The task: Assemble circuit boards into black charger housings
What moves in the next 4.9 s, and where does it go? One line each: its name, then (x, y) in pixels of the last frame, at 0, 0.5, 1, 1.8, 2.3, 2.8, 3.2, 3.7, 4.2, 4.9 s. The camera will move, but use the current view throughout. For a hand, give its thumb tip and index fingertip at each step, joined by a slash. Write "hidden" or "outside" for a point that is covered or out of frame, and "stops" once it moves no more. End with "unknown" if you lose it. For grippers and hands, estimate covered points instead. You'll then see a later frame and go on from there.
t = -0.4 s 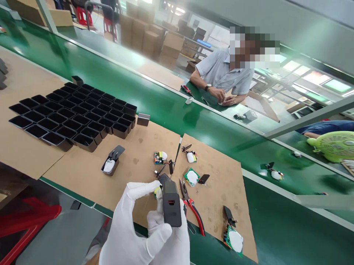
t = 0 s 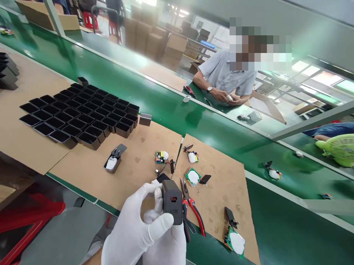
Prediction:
black charger housing: (172, 202) (147, 192) (138, 181) (138, 187) (136, 199) (137, 201) (139, 200) (140, 201) (141, 202) (142, 206)
black tweezers: (184, 202) (177, 208) (182, 214) hidden hidden (167, 219) (164, 219) (164, 220) (166, 222) (174, 197)
left hand: (169, 212)/(166, 194) (144, 194)/(148, 185) (138, 182)/(137, 175) (137, 187)/(136, 185) (139, 207)/(130, 192) (142, 213)/(123, 192) (139, 208)/(123, 193) (140, 209)/(126, 194) (143, 213)/(129, 196) (141, 206)/(140, 197)
right hand: (180, 203)/(160, 199) (193, 202)/(187, 205) (175, 166)/(178, 169) unknown

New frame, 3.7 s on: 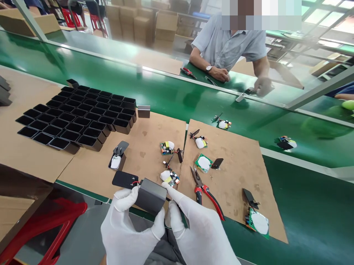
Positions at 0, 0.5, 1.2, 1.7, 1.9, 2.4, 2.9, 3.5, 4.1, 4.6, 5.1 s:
black charger housing: (151, 197) (152, 198) (153, 203) (142, 190) (134, 185) (141, 185) (141, 184) (140, 185) (144, 220) (145, 192) (144, 190)
circuit board with white pad and plug cover: hidden hidden hidden hidden hidden (143, 186) (143, 184) (142, 185) (145, 221) hidden hidden
black tweezers: (179, 213) (182, 215) (187, 187) (183, 189) (179, 180) stops
left hand: (152, 205)/(136, 192) (156, 208)/(138, 194) (151, 203)/(149, 194) (146, 195)/(133, 182) (135, 187)/(134, 180) (145, 192)/(140, 172) (142, 184)/(137, 177) (141, 185)/(138, 178) (143, 234)/(149, 207) (148, 193)/(146, 186) (141, 184)/(144, 188)
right hand: (176, 204)/(161, 183) (178, 205)/(163, 185) (185, 184)/(185, 172) (178, 187)/(182, 176) (156, 194)/(155, 183) (153, 179)/(152, 161) (143, 188)/(147, 187) (140, 189)/(138, 179) (162, 200)/(138, 193) (150, 197)/(149, 190) (148, 192)/(149, 180)

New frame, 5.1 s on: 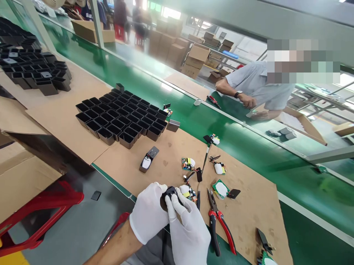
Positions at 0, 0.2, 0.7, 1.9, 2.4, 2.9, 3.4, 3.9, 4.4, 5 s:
black charger housing: (168, 199) (165, 197) (164, 200) (169, 194) (170, 194) (167, 199) (197, 210) (229, 131) (213, 118) (201, 109)
circuit board with white pad and plug cover: (214, 140) (214, 140) (214, 140) (214, 140) (214, 140) (214, 140) (214, 140) (214, 140) (214, 140) (180, 86)
left hand: (165, 193)/(168, 197) (164, 191)/(166, 198) (165, 194)/(165, 199) (155, 197)/(153, 186) (156, 198)/(154, 186) (144, 192)/(151, 186) (166, 211)/(164, 190) (226, 137)/(219, 132) (209, 123)/(206, 119) (165, 99)/(163, 95)
right hand: (171, 202)/(172, 191) (170, 199)/(172, 189) (172, 202)/(168, 194) (174, 199)/(171, 189) (170, 199)/(170, 188) (170, 202)/(173, 191) (208, 214)/(195, 200) (226, 122)/(224, 126) (211, 113)/(212, 116) (214, 104)/(214, 107)

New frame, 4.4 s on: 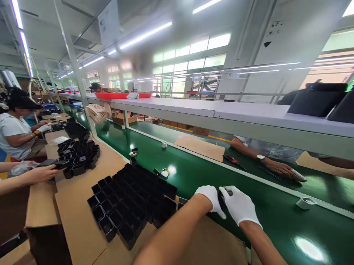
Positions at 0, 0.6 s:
black charger housing: (222, 199) (205, 186)
left hand: (222, 204)/(217, 197) (166, 173)/(164, 168)
right hand: (220, 188)/(223, 191) (217, 180)/(219, 182)

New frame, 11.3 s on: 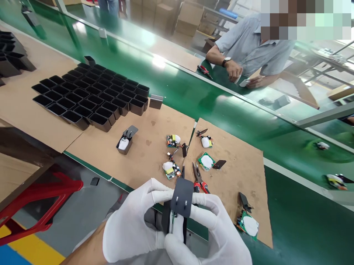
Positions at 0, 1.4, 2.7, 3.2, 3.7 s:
black tweezers: (183, 173) hidden hidden (182, 261) (177, 245)
black charger housing: (168, 221) outside (144, 219) (150, 217) (152, 213)
left hand: (179, 231)/(181, 199) outside (148, 229)/(144, 201) (153, 229)/(144, 203) (155, 219)/(144, 199)
right hand: (175, 223)/(174, 204) (183, 263)/(173, 232) unknown

